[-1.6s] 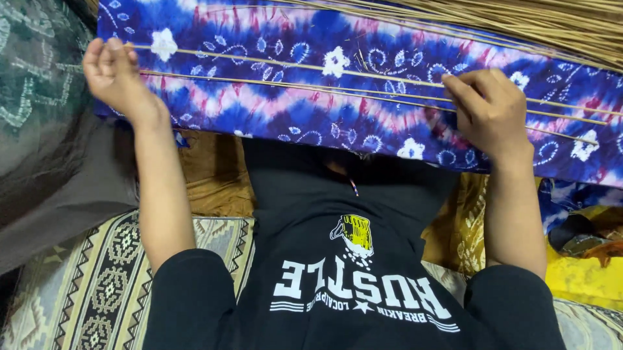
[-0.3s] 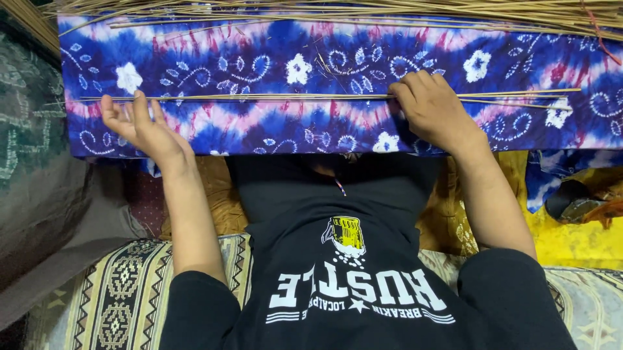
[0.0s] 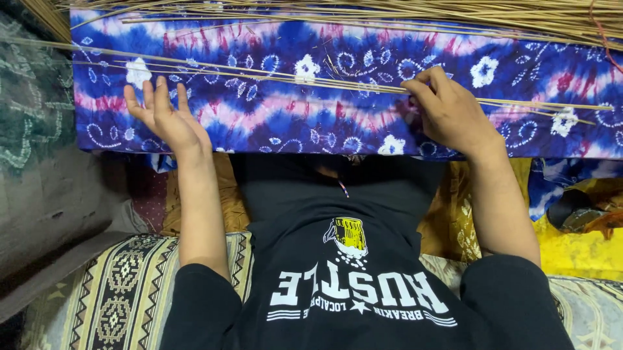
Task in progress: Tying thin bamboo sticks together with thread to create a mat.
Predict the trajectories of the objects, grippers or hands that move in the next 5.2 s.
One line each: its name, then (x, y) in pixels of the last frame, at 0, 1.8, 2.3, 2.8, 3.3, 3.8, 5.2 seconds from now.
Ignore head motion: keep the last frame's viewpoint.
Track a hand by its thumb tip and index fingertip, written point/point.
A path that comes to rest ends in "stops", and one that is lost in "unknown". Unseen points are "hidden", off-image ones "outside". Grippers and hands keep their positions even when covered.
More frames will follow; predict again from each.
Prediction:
small bunch of thin bamboo sticks: (336, 84) (369, 29) (386, 27) (388, 31) (402, 64) (353, 90) (387, 86)
left hand: (161, 80)/(126, 86) (374, 47)/(388, 28) (376, 56)/(385, 65) (287, 73)/(279, 91) (196, 102)/(175, 109) (294, 100)/(277, 107) (273, 95)/(255, 110)
right hand: (426, 97)/(409, 86) outside (392, 3)/outside (420, 7)/(418, 7) (498, 39)/(499, 43) (430, 77)/(427, 78) (545, 69)/(612, 83)

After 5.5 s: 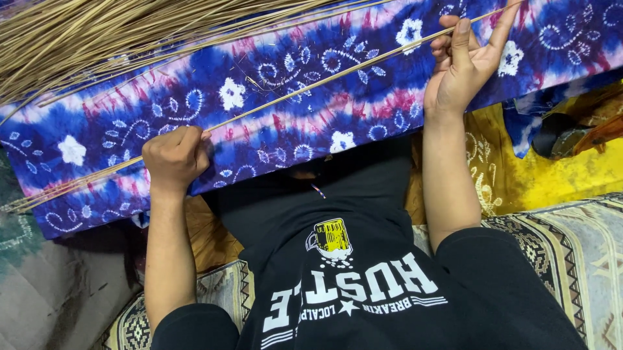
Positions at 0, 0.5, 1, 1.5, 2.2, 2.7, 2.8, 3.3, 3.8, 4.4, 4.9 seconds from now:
small bunch of thin bamboo sticks: (311, 87) (310, 87) (308, 91) (300, 89) (282, 102) (270, 100) (276, 101) (334, 73) (379, 71) (378, 81) (346, 81)
left hand: (205, 130)/(194, 149) (205, 130)/(194, 152) (205, 130)/(195, 150) (202, 129)/(193, 151) (191, 136)/(194, 152) (244, 102)/(243, 116) (251, 103)/(249, 114) (165, 125)/(147, 141) (191, 135)/(185, 146) (228, 129)/(221, 142) (142, 145)/(133, 159)
right hand: (465, 22)/(517, 2) (466, 22)/(507, 6) (493, 20)/(560, 16) (553, 43)/(503, 14) (470, 58)/(431, 71) (283, 103)/(275, 94) (298, 92)/(284, 95) (390, 50)/(376, 59) (320, 95)/(331, 94) (278, 123)/(284, 117) (365, 77)/(378, 76)

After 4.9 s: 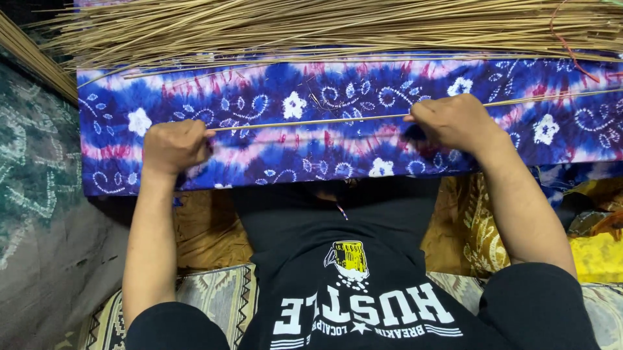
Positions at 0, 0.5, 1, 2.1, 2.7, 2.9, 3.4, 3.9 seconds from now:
small bunch of thin bamboo sticks: (399, 116) (379, 111) (367, 111) stops
left hand: (206, 130)/(192, 141) (190, 124)/(170, 141) (217, 125)/(195, 108) (288, 70)/(287, 57) (287, 37)/(288, 28) (284, 36)/(285, 28) (281, 33)/(277, 20) (264, 26)/(261, 11)
right hand: (416, 116)/(427, 118) (427, 106)/(446, 115) (409, 117)/(413, 91) (391, 39)/(378, 5) (372, 15)/(370, 10) (372, 13)/(371, 10) (424, 13)/outside (512, 4)/outside

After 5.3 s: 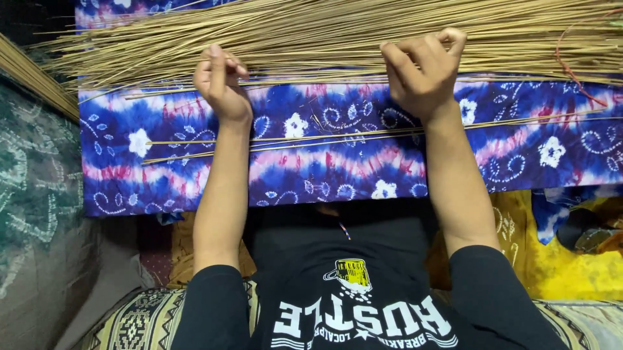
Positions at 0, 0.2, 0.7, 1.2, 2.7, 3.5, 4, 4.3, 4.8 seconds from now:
single thin bamboo stick: (336, 60) (330, 71) (330, 91) (326, 90) (329, 91) (327, 85) stops
left hand: (215, 49)/(231, 66) (242, 59)/(256, 75) (313, 90)/(319, 99) (320, 92)/(326, 94) (323, 92)/(324, 92) (314, 82)/(315, 89) stops
right hand: (392, 45)/(384, 46) (371, 62)/(361, 68) (350, 91)/(349, 88) (346, 86)/(349, 88) (341, 89)/(350, 92) (341, 83)/(336, 83) (341, 79)/(339, 82) (338, 84)/(339, 87) (345, 79)/(344, 86)

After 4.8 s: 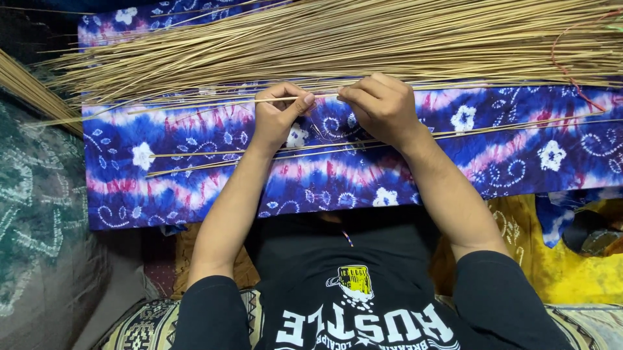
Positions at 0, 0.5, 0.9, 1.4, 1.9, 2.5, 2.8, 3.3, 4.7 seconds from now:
single thin bamboo stick: (327, 95) (329, 101) (327, 99) (328, 101) (327, 96) (317, 89) (317, 87) (314, 87) (318, 108)
left hand: (314, 95)/(312, 100) (322, 102)/(318, 98) (321, 100)/(314, 96) (317, 97)/(316, 93) (317, 94)/(313, 95) (291, 83)/(297, 88) (285, 82)/(293, 89) (281, 80)/(288, 89) (329, 106)/(331, 103)
right hand: (343, 90)/(342, 96) (338, 95)/(342, 96) (345, 98)/(333, 96) (338, 96)/(336, 97) (340, 96)/(334, 93) (351, 85)/(352, 82) (347, 85)/(359, 83) (346, 87)/(357, 79) (345, 108)/(342, 109)

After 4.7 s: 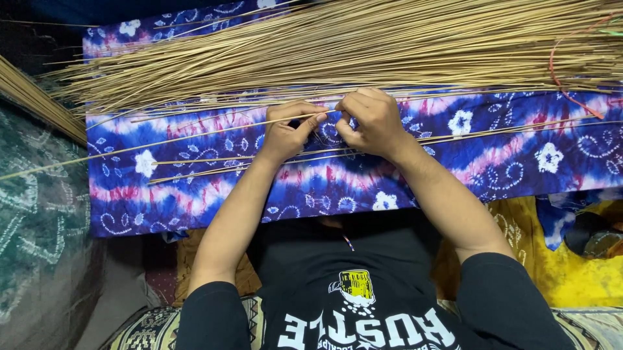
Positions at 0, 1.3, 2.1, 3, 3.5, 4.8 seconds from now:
left hand: (327, 112)/(329, 109) (325, 113)/(325, 117) (323, 113)/(324, 115) (298, 98)/(303, 104) (315, 106)/(314, 105) (325, 111)/(325, 112)
right hand: (343, 113)/(340, 115) (341, 110)/(333, 114) (341, 111)/(334, 114) (340, 102)/(340, 101) (338, 107)/(333, 104) (341, 112)/(337, 116)

